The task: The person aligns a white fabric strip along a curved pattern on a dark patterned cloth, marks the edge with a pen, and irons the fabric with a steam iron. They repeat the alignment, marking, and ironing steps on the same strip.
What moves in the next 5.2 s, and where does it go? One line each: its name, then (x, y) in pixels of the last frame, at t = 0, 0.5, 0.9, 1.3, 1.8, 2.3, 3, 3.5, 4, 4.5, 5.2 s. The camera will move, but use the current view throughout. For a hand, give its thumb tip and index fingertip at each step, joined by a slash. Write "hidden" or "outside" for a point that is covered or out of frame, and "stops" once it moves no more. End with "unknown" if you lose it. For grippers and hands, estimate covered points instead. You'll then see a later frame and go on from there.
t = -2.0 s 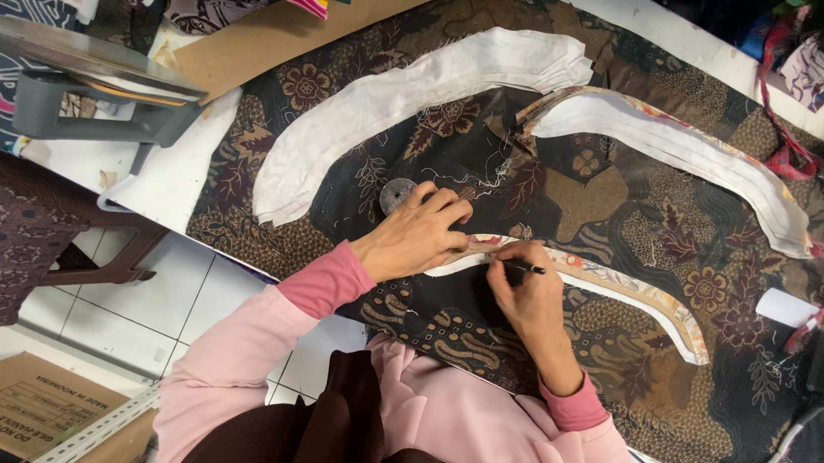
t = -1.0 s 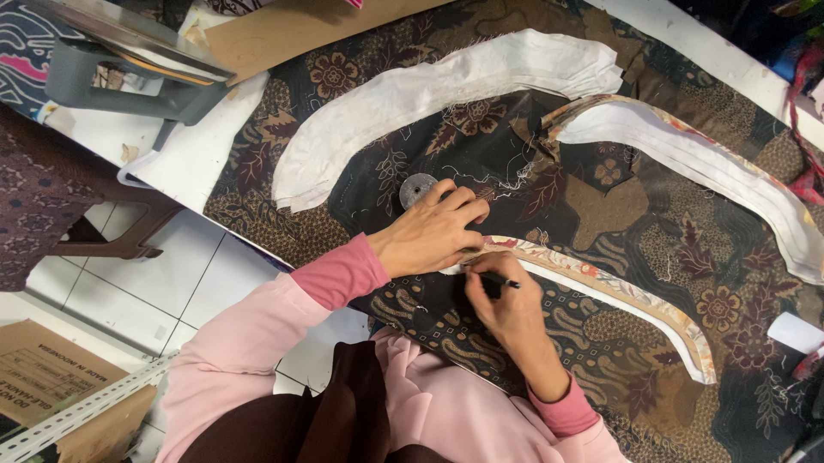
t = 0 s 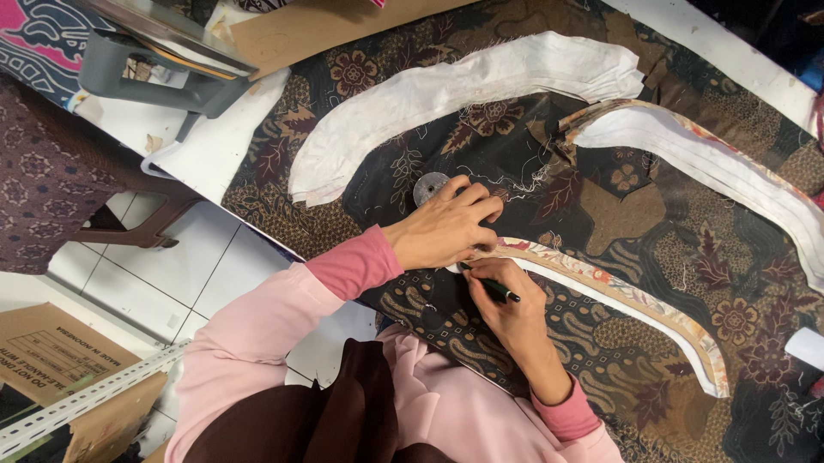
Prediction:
dark green pen: (493, 284) (501, 291) (497, 292) (490, 290) (484, 291) (481, 289) (480, 291) (482, 290) (488, 294) (496, 288) (558, 279)
left hand: (478, 255)/(484, 249) (482, 254)/(489, 245) (441, 280)/(456, 256) (437, 281)/(447, 270) (433, 283)/(447, 274) (431, 281)/(446, 274) (430, 281)/(446, 273) (428, 281)/(446, 273) (427, 281)/(446, 273) (435, 278)/(449, 276) (427, 279)/(438, 280)
right hand: (472, 279)/(481, 272) (482, 283)/(490, 276) (479, 285)/(485, 277) (475, 284)/(480, 276) (468, 284)/(473, 274) (464, 284)/(472, 276) (464, 286)/(472, 277) (466, 284)/(475, 277) (471, 287)/(480, 279) (476, 282)/(486, 276) (536, 271)/(552, 271)

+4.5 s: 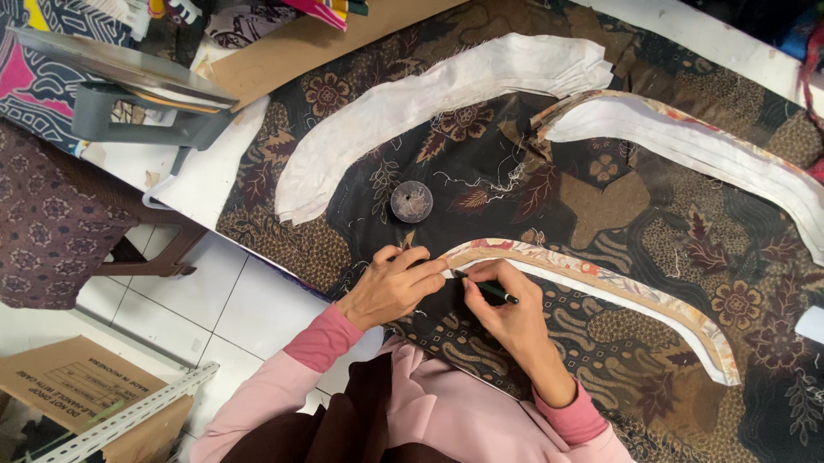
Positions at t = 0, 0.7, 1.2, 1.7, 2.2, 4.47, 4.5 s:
dark green pen: (487, 288) (553, 275) (614, 298) (676, 328) (775, 314) (799, 342) (799, 342)
white and floral curved fabric strip: (604, 280) (609, 283) (583, 278) (581, 277) (580, 277) (505, 306) (505, 307)
curved brown cardboard template: (604, 283) (604, 283) (604, 283) (604, 283) (604, 283) outside outside
left hand: (427, 283)/(440, 280) (420, 285)/(430, 284) (406, 281)/(417, 280) (422, 277)/(425, 261) (409, 260)/(408, 257) (352, 262)/(354, 255) (351, 265)/(353, 256)
right hand: (466, 283)/(476, 276) (527, 268)/(542, 267) (581, 288)/(595, 287) (639, 315)/(647, 312) (716, 317)/(809, 314) outside outside

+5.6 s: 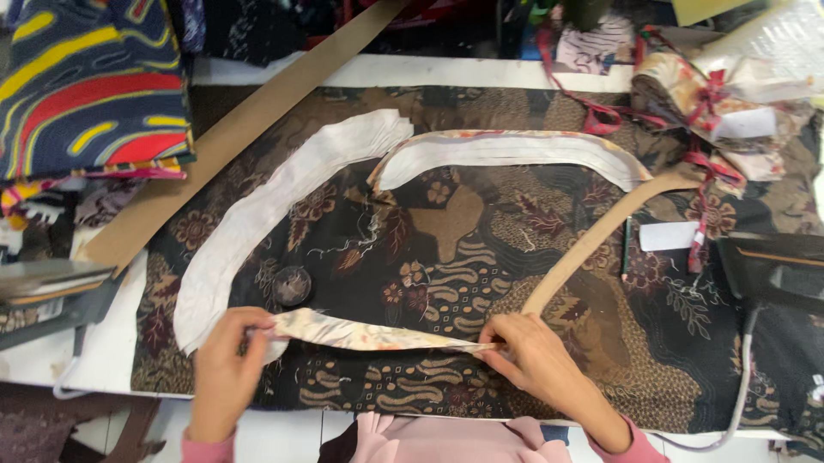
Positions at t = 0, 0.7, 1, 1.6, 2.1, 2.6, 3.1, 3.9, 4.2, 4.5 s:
white and floral curved fabric strip: (380, 337) (517, 131) (515, 139) (506, 146) (519, 145) stops
white and floral curved fabric strip: (260, 206) (260, 206) (260, 206) (260, 206) (260, 206) (263, 209) (292, 184) (203, 118) (380, 239) (441, 267)
left hand: (263, 329)/(266, 321) (399, 127)/(397, 117) (413, 136)/(414, 130) (412, 166)/(415, 144) (347, 163)/(342, 149) (338, 153)/(333, 152) (332, 151)/(320, 147) (184, 99)/(198, 102) (411, 238)/(410, 224) (505, 315)/(505, 300)
right hand: (484, 354)/(490, 342) (625, 142)/(620, 133) (596, 139)/(597, 130) (598, 153)/(608, 131) (586, 266)/(576, 249) (599, 397)/(604, 403) (609, 408)/(594, 389) (529, 312)/(510, 301) (508, 296)/(474, 262) (511, 301)/(536, 261)

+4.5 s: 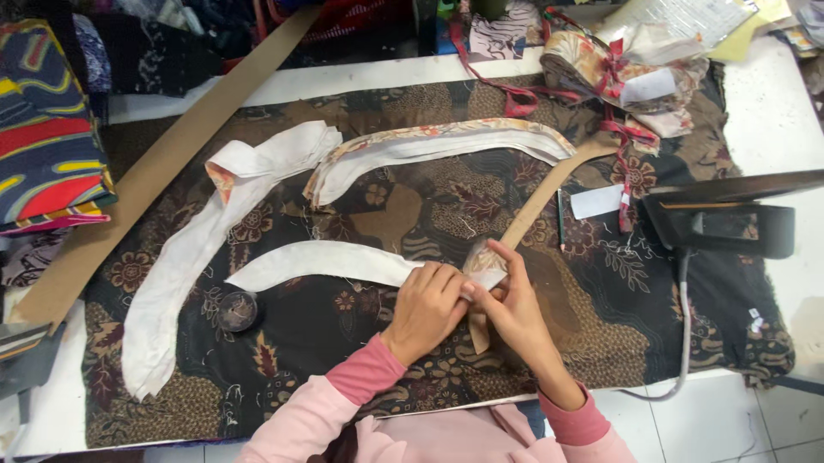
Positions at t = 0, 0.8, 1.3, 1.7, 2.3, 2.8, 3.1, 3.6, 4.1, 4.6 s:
curved brown cardboard template: (525, 216) (531, 295) (451, 330) (452, 295) (442, 268) (439, 267) (440, 267) (450, 263) (451, 261) (468, 255)
white and floral curved fabric strip: (380, 266) (408, 281) (425, 264) (441, 259) (437, 253) (433, 251) (441, 251) (448, 248) stops
left hand: (464, 303)/(460, 288) (439, 346)/(442, 304) (345, 358)/(353, 351) (338, 351)/(342, 342) (342, 291)/(339, 282) (459, 335)/(437, 270) (454, 338)/(429, 272) (470, 329)/(441, 261) (470, 324)/(439, 254) (468, 325)/(423, 259)
right hand: (469, 288)/(488, 245) (516, 260)/(516, 235) (541, 251)/(557, 231) (558, 284)/(574, 270) (543, 261)/(543, 252) (545, 274)/(543, 262) (465, 310)/(483, 263) (470, 301)/(502, 254) (460, 294)/(483, 246) (476, 307)/(489, 258)

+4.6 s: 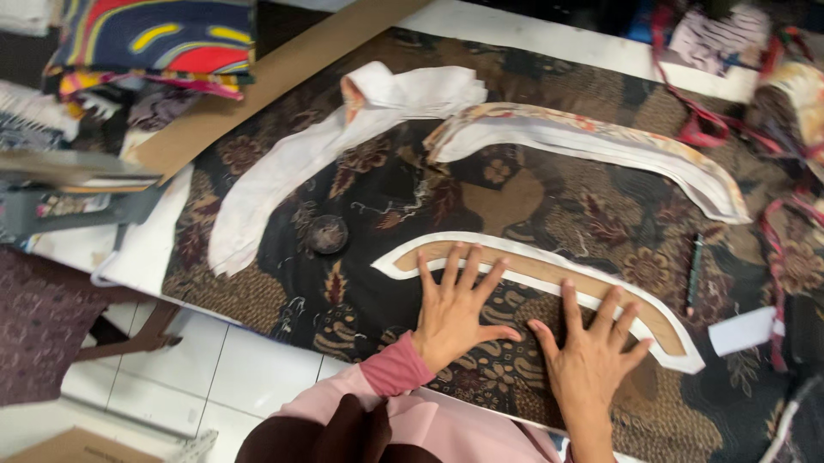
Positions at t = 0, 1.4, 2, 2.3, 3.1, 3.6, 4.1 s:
curved brown cardboard template: (551, 273) (531, 269) (529, 269) (532, 267) (560, 277) (555, 274) (536, 272)
round metal weight: (327, 234) (327, 234) (327, 234) (327, 234) (343, 240) (405, 255) (403, 250)
left hand: (519, 339)/(503, 257) (483, 330)/(475, 257) (488, 333)/(480, 259) (508, 332)/(489, 258) (514, 301)/(506, 258) (508, 303)/(497, 258) (506, 316)/(504, 263)
right hand: (532, 324)/(569, 283) (516, 322)/(572, 291) (629, 312)/(671, 297) (520, 259)/(527, 225) (351, 264)/(331, 229) (410, 275)/(390, 241) (576, 307)/(591, 289)

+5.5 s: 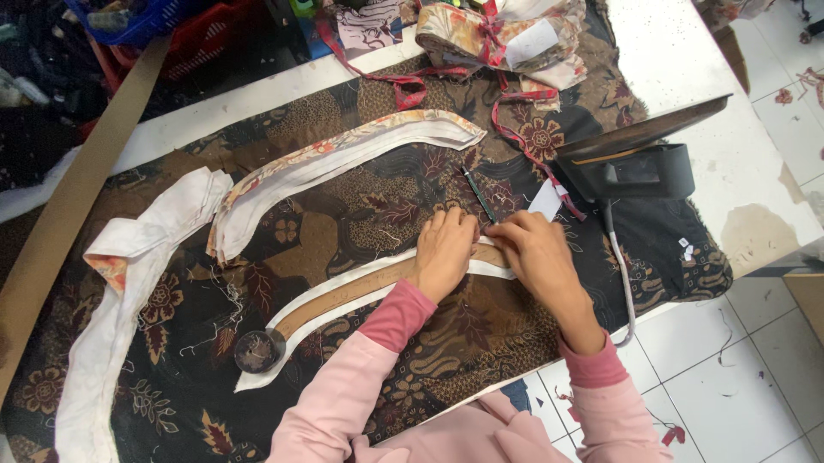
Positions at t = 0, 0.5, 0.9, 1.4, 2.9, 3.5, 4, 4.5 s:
iron with dark grey handle: (631, 161) (631, 161) (631, 161) (631, 161) (579, 279) (581, 271) (570, 255) (561, 241)
left hand: (474, 244)/(474, 231) (477, 245)/(481, 230) (493, 249)/(500, 242) (493, 256)/(510, 251) (480, 246)/(483, 229) (479, 245)/(483, 242) (468, 246)/(464, 232) (460, 248)/(461, 236)
right hand: (503, 241)/(493, 227) (508, 262)/(515, 235) (510, 264)/(512, 258) (522, 270)/(517, 258) (543, 273)/(577, 264) (546, 267)/(573, 255) (538, 256)/(558, 241) (525, 250)/(550, 232)

